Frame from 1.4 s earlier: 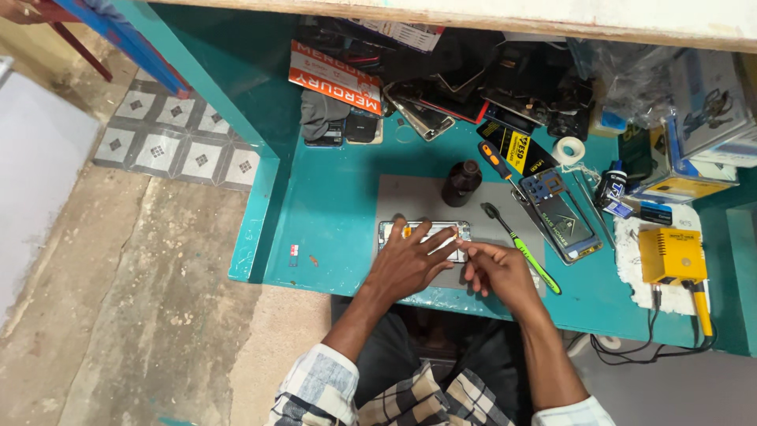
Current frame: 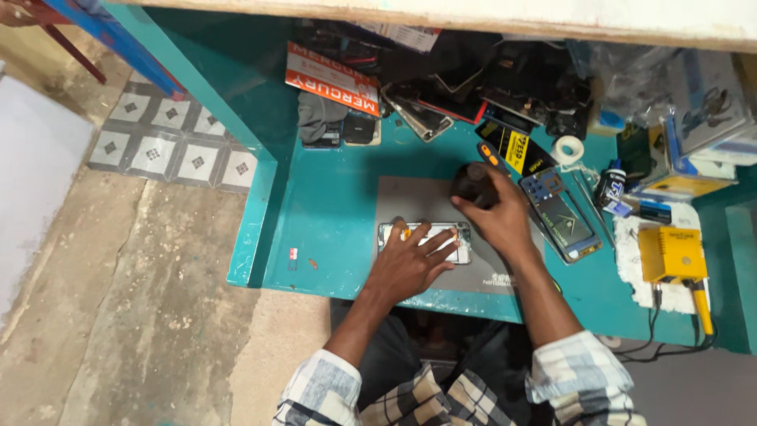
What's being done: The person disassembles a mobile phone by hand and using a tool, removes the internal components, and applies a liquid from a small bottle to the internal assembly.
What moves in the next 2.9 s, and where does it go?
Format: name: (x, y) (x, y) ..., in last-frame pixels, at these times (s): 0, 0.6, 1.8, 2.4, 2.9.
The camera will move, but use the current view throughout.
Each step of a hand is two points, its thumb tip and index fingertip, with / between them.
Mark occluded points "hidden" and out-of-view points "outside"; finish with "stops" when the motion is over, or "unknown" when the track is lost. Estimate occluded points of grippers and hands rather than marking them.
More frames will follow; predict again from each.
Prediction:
small dark brown bottle: (474, 187) (501, 212) stops
right hand: (454, 201)/(476, 166) (512, 226)/(495, 205) (502, 226)/(485, 211) stops

